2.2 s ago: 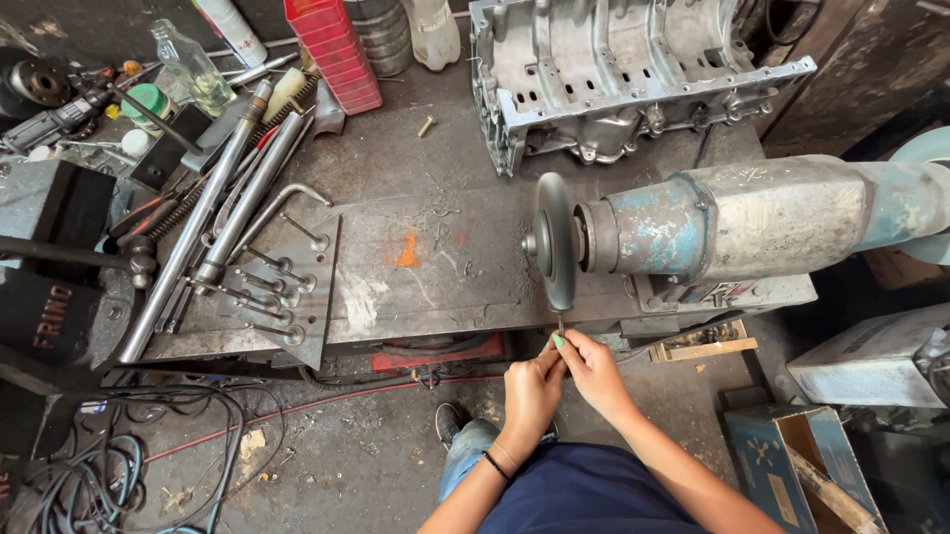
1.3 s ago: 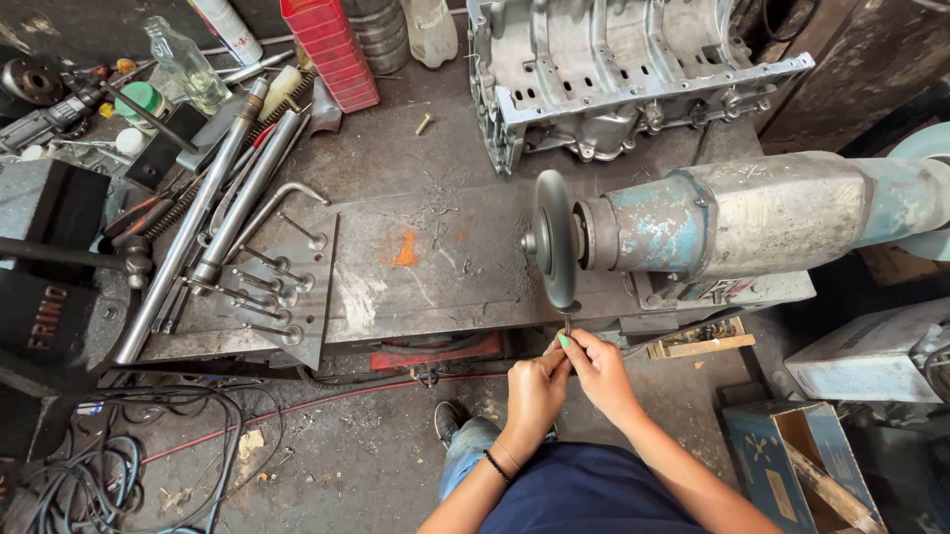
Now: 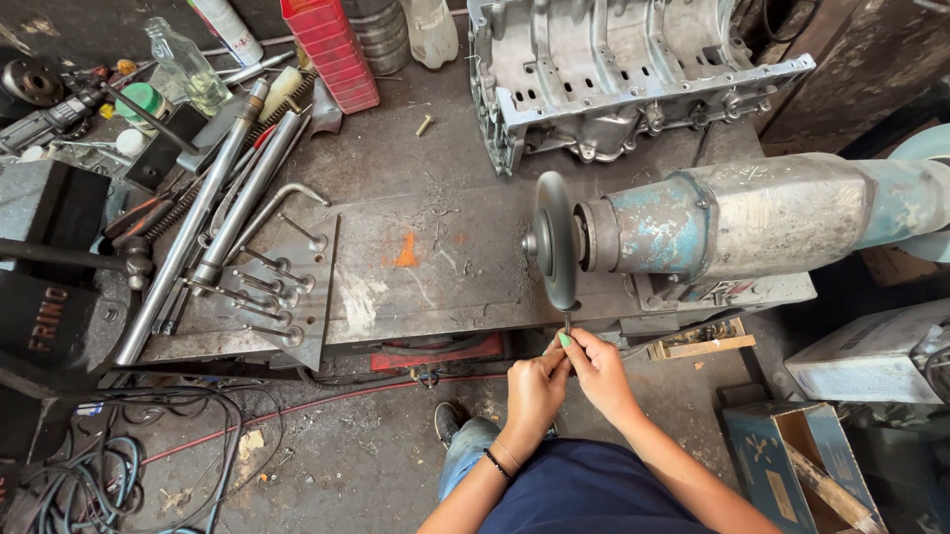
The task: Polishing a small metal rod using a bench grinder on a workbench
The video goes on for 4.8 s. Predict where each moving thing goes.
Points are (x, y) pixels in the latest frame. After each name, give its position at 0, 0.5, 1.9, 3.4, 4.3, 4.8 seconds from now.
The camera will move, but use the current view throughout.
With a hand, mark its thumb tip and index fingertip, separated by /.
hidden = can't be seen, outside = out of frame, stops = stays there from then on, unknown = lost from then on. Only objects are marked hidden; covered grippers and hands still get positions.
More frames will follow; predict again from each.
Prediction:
small steel engine valve: (567, 332) (567, 331) (566, 329) (625, 375) (580, 349) (577, 348)
left hand: (568, 363)/(572, 349) (567, 362)/(572, 347) (567, 361)/(570, 344) (632, 399)/(634, 405) (588, 374)/(590, 398) (587, 373)/(588, 400)
right hand: (562, 339)/(552, 350) (562, 337)/(552, 349) (563, 337)/(552, 346) (623, 375)/(620, 369) (574, 345)/(568, 364) (570, 347)/(564, 364)

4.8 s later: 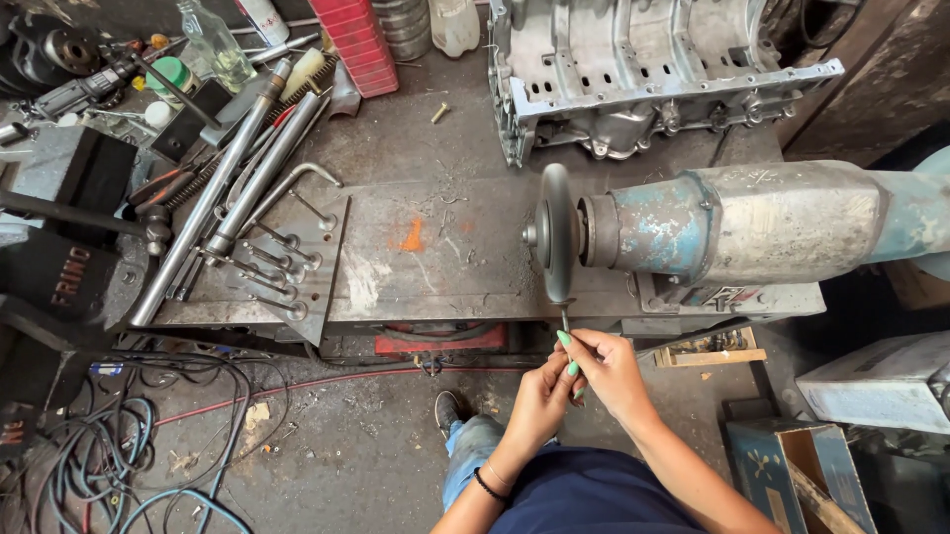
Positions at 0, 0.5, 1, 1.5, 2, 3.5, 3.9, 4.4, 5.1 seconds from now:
small steel engine valve: (568, 340) (560, 335) (540, 321) (526, 310) (520, 306) (530, 307) (534, 330) (554, 332) (553, 392)
left hand: (576, 364)/(576, 391) (550, 364)/(551, 360) (505, 339)/(513, 332) (502, 315)/(496, 325) (504, 310)/(495, 328) (506, 314)/(514, 312) (502, 323)/(485, 337) (524, 332)/(528, 328) (560, 375)/(567, 366)
right hand: (562, 338)/(556, 355) (558, 341)/(547, 344) (539, 325)/(526, 321) (525, 309)/(512, 305) (519, 306)/(512, 304) (524, 314)/(515, 302) (537, 347)/(542, 327) (594, 351)/(600, 325) (535, 423)/(524, 430)

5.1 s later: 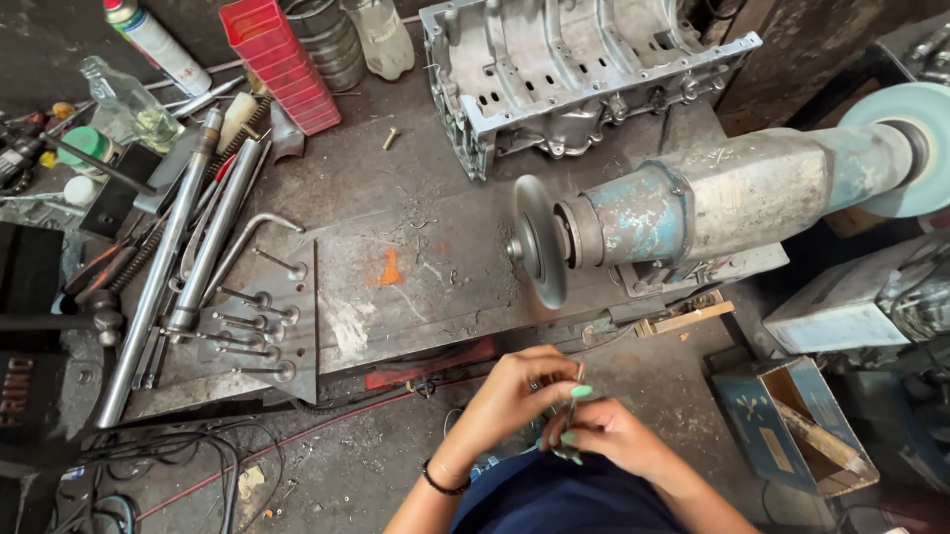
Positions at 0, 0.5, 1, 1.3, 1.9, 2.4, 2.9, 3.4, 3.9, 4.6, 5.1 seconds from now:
small steel engine valve: (573, 403) (556, 336) (546, 318) (544, 320) (550, 312) (551, 309) (550, 308) (550, 308) (548, 308) stops
left hand: (579, 388)/(582, 377) (545, 368)/(527, 347) (525, 339)/(513, 320) (514, 342)/(512, 331) (527, 328)/(521, 322) (528, 323)/(522, 316) (526, 322)/(520, 316) (525, 322)/(519, 317) (523, 323)/(519, 316) stops
right hand: (560, 437)/(549, 446) (540, 360)/(532, 351) (522, 337)/(522, 327) (516, 343)/(511, 323) (528, 331)/(529, 315) (530, 324)/(528, 310) (528, 323)/(523, 312) (527, 323)/(523, 312) (524, 324)/(522, 312) stops

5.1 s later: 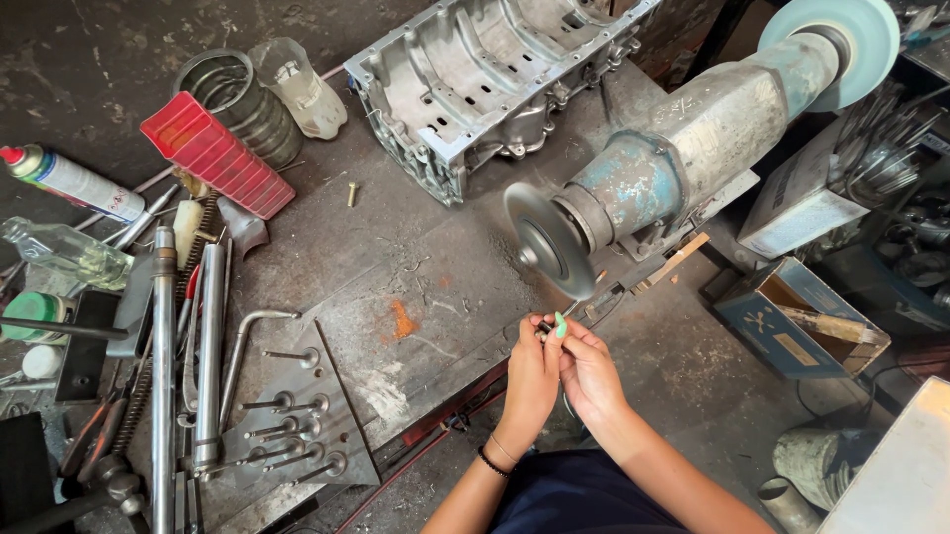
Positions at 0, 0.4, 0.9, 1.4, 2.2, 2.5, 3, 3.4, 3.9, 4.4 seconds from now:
small steel engine valve: (573, 306) (573, 307) (574, 309) (572, 311) (567, 315) (565, 316) (564, 318) (562, 321) (561, 323) (555, 327)
left hand: (559, 328)/(550, 325) (559, 330)/(549, 325) (558, 331)/(549, 328) (557, 334)/(548, 330) (551, 337)/(544, 337) (550, 338)/(543, 337) (548, 340)/(541, 337) (548, 336)/(538, 333) (544, 340)/(537, 337) (537, 343)/(533, 340)
right hand: (556, 329)/(547, 319) (555, 331)/(547, 320) (555, 332)/(545, 323) (553, 332)/(543, 325) (549, 338)/(539, 329) (549, 337)/(539, 331) (545, 340)/(536, 332) (545, 335)/(535, 326) (543, 339)/(535, 329) (540, 341)/(530, 331)

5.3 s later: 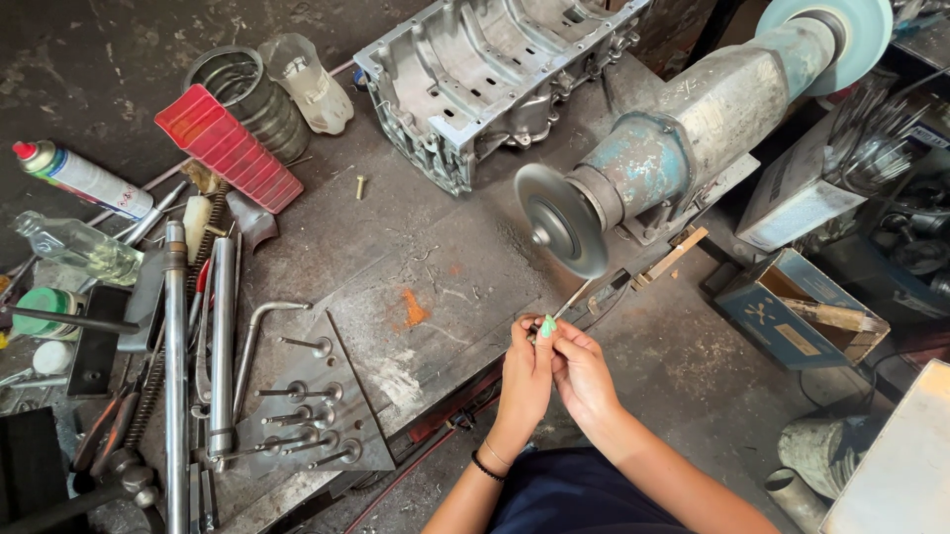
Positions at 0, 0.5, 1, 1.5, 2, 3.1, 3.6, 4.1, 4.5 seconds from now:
small steel engine valve: (564, 309) (563, 308) (560, 310) (576, 318) (576, 318) (578, 296) (584, 291) (575, 297) (569, 301)
left hand: (545, 323)/(543, 320) (544, 322)/(541, 319) (538, 324)/(541, 328) (559, 357)/(552, 335) (561, 363)/(549, 337) (574, 315)/(564, 319) (573, 314)/(564, 331) (568, 314)/(560, 333) (558, 321)/(553, 339)
right hand: (548, 326)/(539, 318) (544, 325)/(537, 318) (544, 327)/(537, 323) (558, 344)/(550, 342) (556, 347)/(547, 343) (567, 312)/(564, 301) (568, 306)/(560, 299) (560, 311)/(552, 304) (555, 313)/(546, 306)

